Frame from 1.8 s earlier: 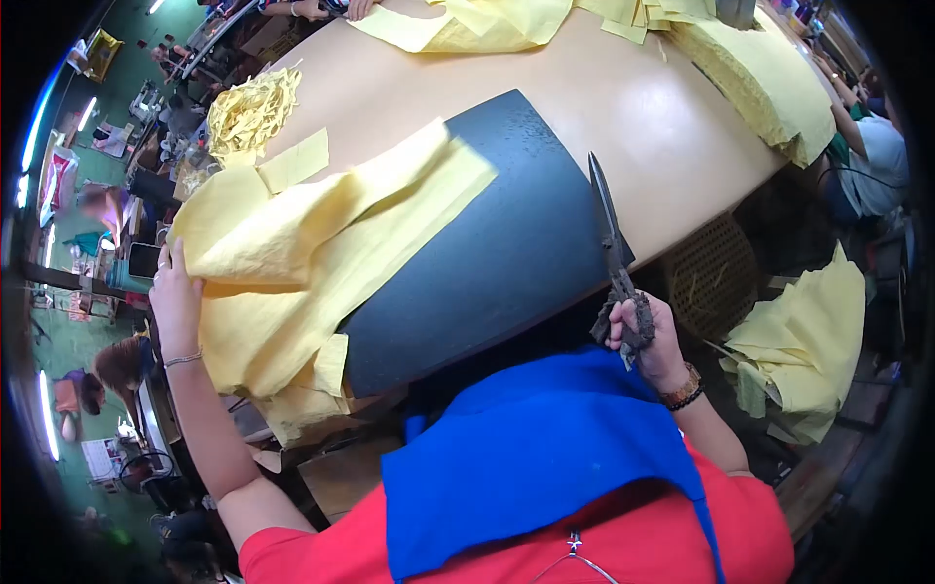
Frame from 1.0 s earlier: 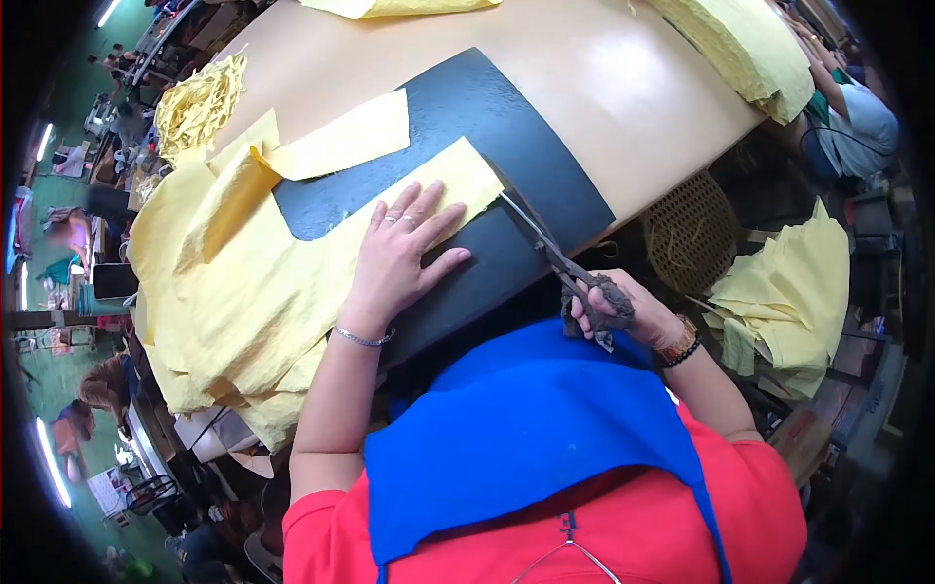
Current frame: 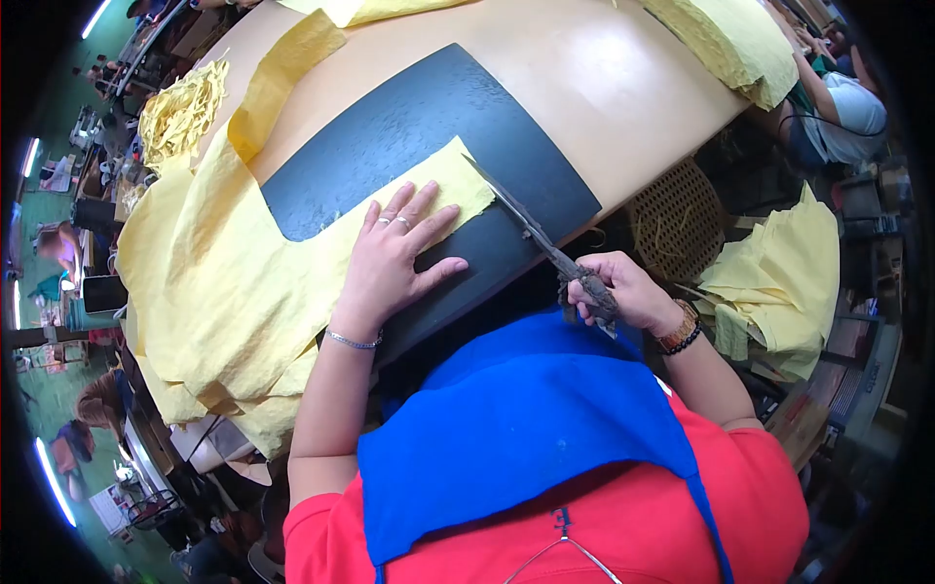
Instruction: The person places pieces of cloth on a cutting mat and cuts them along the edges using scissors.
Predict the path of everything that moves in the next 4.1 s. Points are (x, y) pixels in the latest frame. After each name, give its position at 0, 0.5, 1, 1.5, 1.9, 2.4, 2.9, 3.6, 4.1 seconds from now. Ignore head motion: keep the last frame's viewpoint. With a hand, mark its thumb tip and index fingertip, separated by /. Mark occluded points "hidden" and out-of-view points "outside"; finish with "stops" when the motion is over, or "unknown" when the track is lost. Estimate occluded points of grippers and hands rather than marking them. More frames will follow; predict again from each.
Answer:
large metal scissors with wrapped handles: (555, 255) (557, 251) (561, 248) (564, 243) (566, 233) (562, 229) (563, 228) (605, 206) (540, 251)
yellow cloth piece with straps: (248, 277) (248, 276) (249, 276) (249, 273) (252, 279) (252, 279) (252, 279) (330, 91) (271, 164)
left hand: (463, 265)/(454, 211) (471, 268)/(461, 215) (474, 275)/(467, 220) (478, 278)/(471, 224) (380, 465)/(407, 412) outside (297, 347)/(290, 286) (390, 170)/(376, 110) (419, 314)/(408, 264)
right hand: (567, 290)/(575, 302) (567, 285)/(573, 296) (568, 280)/(578, 293) (569, 276)/(576, 287) (582, 267)/(585, 280) (583, 268)/(586, 279) (583, 270)/(586, 279) (620, 252)/(612, 264) (573, 287)/(577, 297)

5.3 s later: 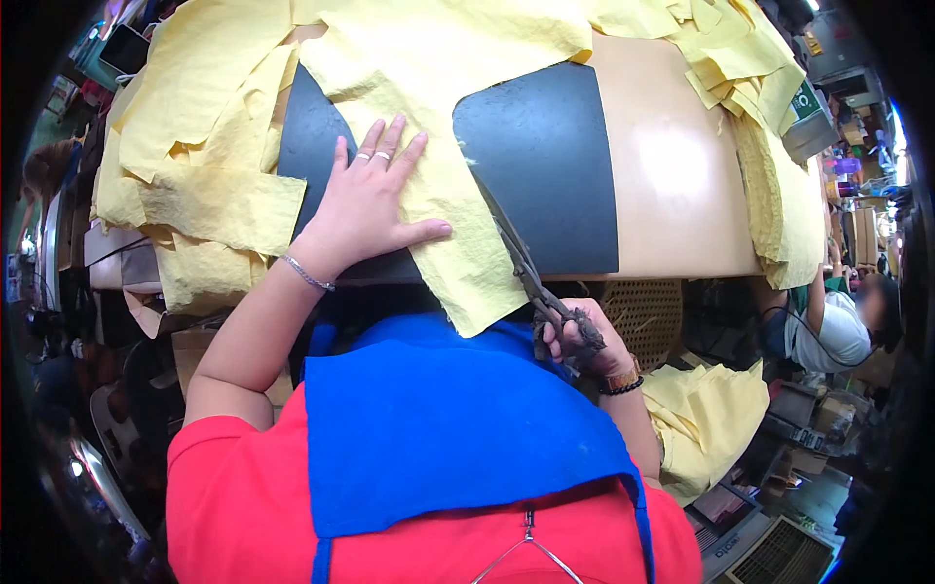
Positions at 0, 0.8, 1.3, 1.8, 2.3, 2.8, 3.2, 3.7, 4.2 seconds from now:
yellow cloth piece with straps: (424, 73) hidden hidden hidden hidden hidden hidden (439, 90) (443, 78)
right hand: (561, 328)/(550, 335) (571, 325)/(562, 334) (568, 326)/(565, 334) (582, 332)/(569, 337) (558, 329)/(560, 337) (555, 325)/(552, 331) (550, 325)/(548, 329) stops

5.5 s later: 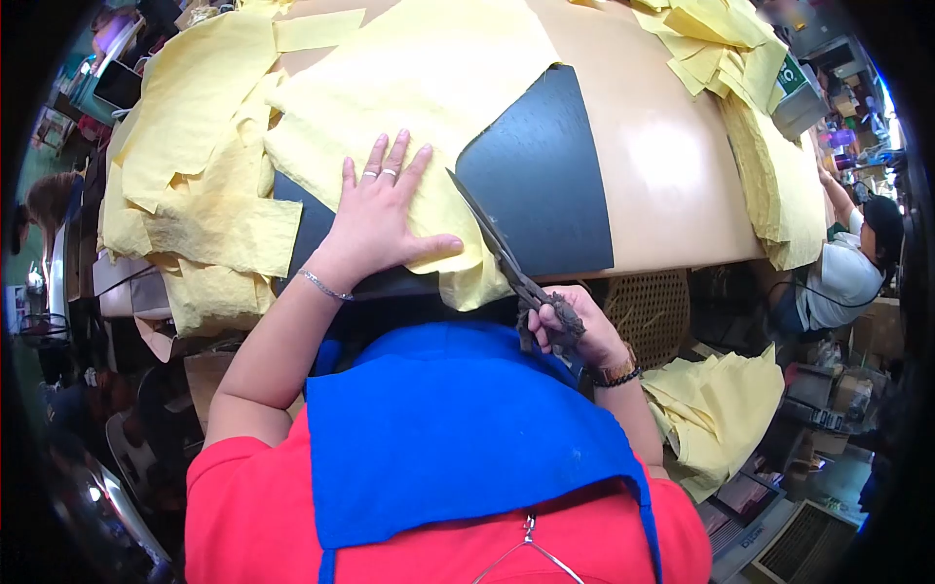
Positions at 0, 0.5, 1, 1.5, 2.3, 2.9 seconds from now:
yellow cloth piece with straps: hidden hidden (416, 109) (395, 117) (403, 138) hidden

